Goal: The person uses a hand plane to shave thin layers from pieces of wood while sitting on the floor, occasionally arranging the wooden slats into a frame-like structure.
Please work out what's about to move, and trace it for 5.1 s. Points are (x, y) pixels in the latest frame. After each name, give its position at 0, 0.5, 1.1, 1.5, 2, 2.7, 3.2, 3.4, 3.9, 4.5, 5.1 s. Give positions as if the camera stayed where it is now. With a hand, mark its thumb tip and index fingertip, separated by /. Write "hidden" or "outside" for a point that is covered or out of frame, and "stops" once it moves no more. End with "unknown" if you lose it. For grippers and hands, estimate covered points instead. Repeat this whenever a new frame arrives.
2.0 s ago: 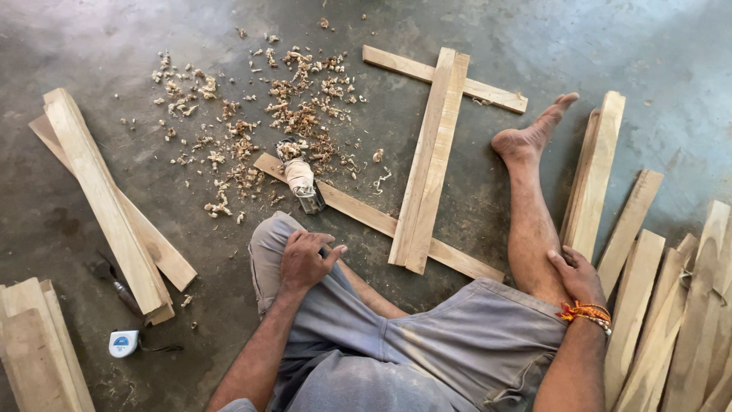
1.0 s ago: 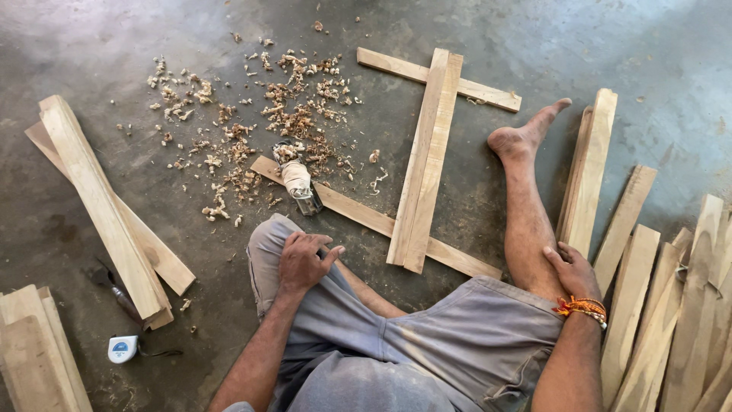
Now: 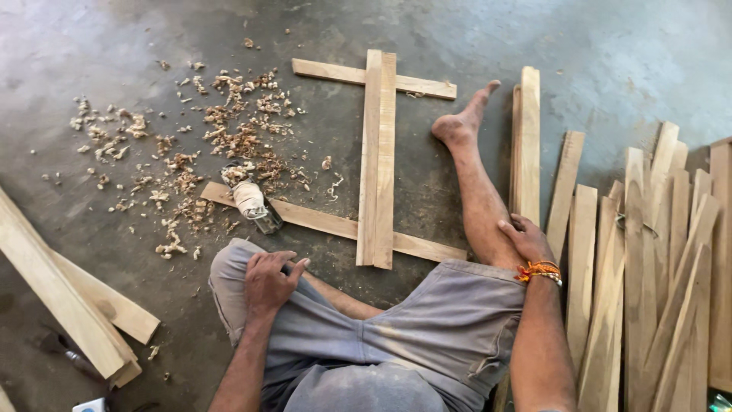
long pale wooden slat: (369, 158) (369, 158) (369, 158) (369, 158) (369, 158) (366, 167) (385, 186) (436, 235) (382, 244) (357, 253) (360, 239)
left hand: (305, 262)/(293, 254) (308, 262)/(296, 255) (303, 264)/(289, 257) (305, 263)/(292, 256) (350, 223)/(327, 207) (378, 216)/(348, 194) (383, 231)/(376, 220) (390, 298)/(399, 286) (328, 232)/(369, 250) (353, 237)/(374, 245) (350, 231)/(375, 243)
right hand: (501, 224)/(515, 216) (504, 227)/(519, 219) (500, 226)/(513, 218) (502, 228)/(518, 220) (506, 256)/(525, 247) (501, 254)/(516, 249) (490, 251)/(524, 223) (465, 240)/(487, 203) (481, 309)/(482, 291) (349, 293)/(361, 255) (242, 234)/(260, 193)

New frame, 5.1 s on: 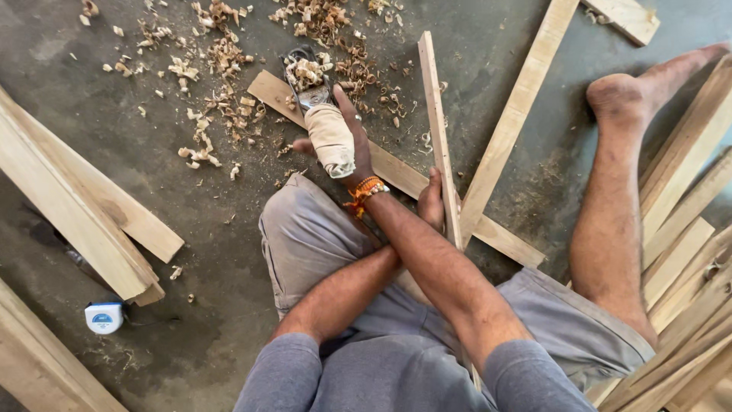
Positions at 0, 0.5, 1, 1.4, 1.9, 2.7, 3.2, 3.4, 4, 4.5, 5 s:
hand plane with cloth-wrapped handle: (320, 114) (412, 147) (457, 286) (440, 80) (452, 255) (453, 246) (428, 76) (452, 229) (428, 75) (448, 195) (452, 186)
long pale wooden slat: (450, 200) (444, 206) (432, 187) (434, 193) (434, 175) (435, 179) (432, 194) (431, 182) (434, 190) stops
left hand: (429, 171)/(453, 195) (434, 179)/(454, 198) (415, 161)/(438, 186) (419, 167)/(443, 185) (418, 165)/(441, 186) (425, 167)/(442, 185) (417, 167)/(439, 182) (425, 166)/(442, 185) (423, 169)/(443, 181) (425, 171)/(442, 182) (426, 174)/(441, 183)
right hand: (301, 147)/(335, 89) (402, 164)/(427, 136) (431, 290)/(453, 273) (456, 101)/(472, 75) (437, 268)/(463, 246) (434, 263)/(462, 239) (439, 117)/(463, 84) (436, 248)/(465, 220) (446, 97)/(461, 60) (441, 208)/(456, 181) (447, 200)/(454, 179)

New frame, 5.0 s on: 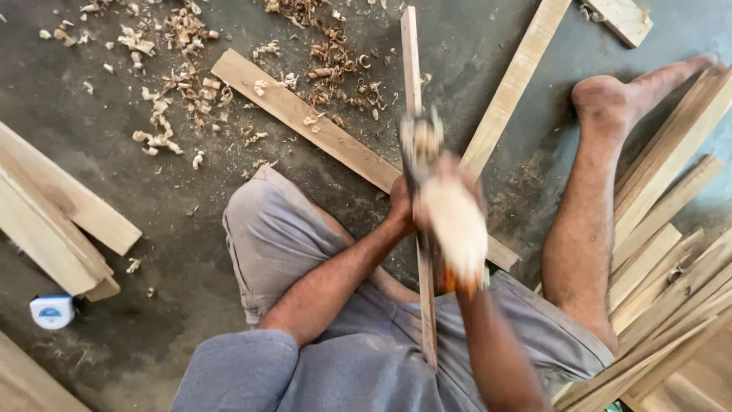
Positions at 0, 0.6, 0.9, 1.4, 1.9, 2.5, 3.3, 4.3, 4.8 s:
hand plane with cloth-wrapped handle: (439, 197) (420, 35) (436, 203) (426, 62) (435, 275) (423, 19) (430, 38) (426, 106) (428, 65)
long pale wooden slat: (420, 189) (415, 189) (418, 178) (416, 190) (415, 186) (416, 188) (417, 188) (416, 207) (416, 193)
left hand: (410, 169)/(425, 179) (400, 160)/(420, 181) (408, 163)/(423, 170) (409, 166)/(422, 184) (401, 166)/(421, 182) (399, 159)/(422, 179) (400, 163)/(421, 188) (403, 175)/(418, 184) (399, 169)/(420, 191)
right hand: (431, 206)/(440, 185) (453, 82)/(469, 56) (427, 237)/(451, 211) (432, 118)/(460, 87) (411, 271)/(443, 251) (447, 73)/(467, 49) (463, 95)/(475, 78) (425, 153)/(456, 124) (438, 131)/(464, 107)

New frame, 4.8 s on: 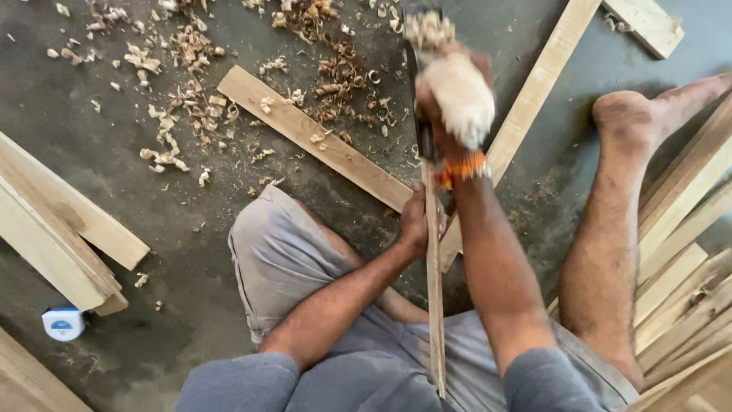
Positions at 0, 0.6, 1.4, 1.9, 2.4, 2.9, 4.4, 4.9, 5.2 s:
hand plane with cloth-wrapped handle: (444, 82) (318, 141) (345, 188) stops
long pale wooden slat: (431, 208) (443, 217) (494, 196) (634, 394) (476, 176) (477, 155) (471, 153) stops
left hand: (414, 184)/(436, 205) (428, 186)/(444, 206) (519, 269)/(469, 179) (461, 315)/(470, 292) (475, 219)/(444, 200) (460, 202)/(452, 167) (460, 201)/(449, 155) stops
right hand: (453, 149)/(481, 125) (324, 156)/(332, 118) (488, 367)/(514, 339) outside (515, 293)/(541, 277) (463, 239)/(480, 217) (472, 183)/(507, 144) (471, 186)/(500, 145) (471, 188)/(500, 146)

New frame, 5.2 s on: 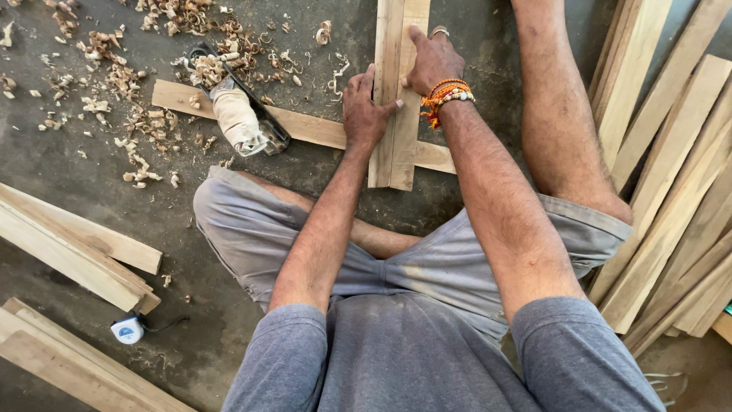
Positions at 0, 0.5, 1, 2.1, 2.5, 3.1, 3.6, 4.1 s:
long pale wooden slat: (388, 55) (388, 53) (414, 57) (422, 165) (543, 184) (297, 108) (206, 108) (195, 108)
left hand: (401, 107)/(369, 66) (389, 92)/(369, 70) (407, 107)/(409, 98) (375, 119)/(331, 81) (381, 73)/(363, 54) (306, 157)/(336, 151) (259, 169)/(289, 172) (232, 158)/(263, 163)
right hand: (403, 84)/(413, 29) (402, 86)/(418, 42) (407, 177)/(421, 134) (501, 305)/(483, 243) outside/(662, 304) (352, 231)/(355, 202) (305, 152)/(301, 114) (233, 106)/(235, 66)

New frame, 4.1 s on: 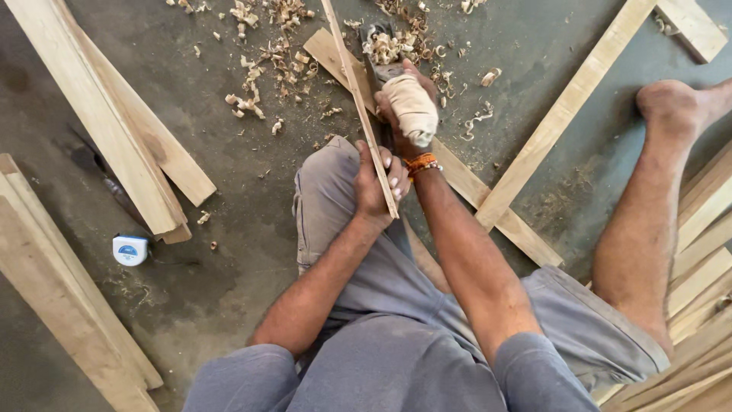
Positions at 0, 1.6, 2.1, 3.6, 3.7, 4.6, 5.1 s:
hand plane with cloth-wrapped handle: (398, 89) hidden (434, 207) (425, 184) (403, 114) (390, 51) (427, 176)
long pale wooden slat: (352, 82) (407, 105) (408, 110) (404, 99) (404, 107) (401, 121) (407, 92)
left hand: (357, 144)/(386, 165) (408, 168)/(430, 183) (410, 170)/(436, 172) (406, 177)/(430, 181) (403, 175)/(428, 181) (406, 180)/(429, 196) (413, 185)/(433, 194)

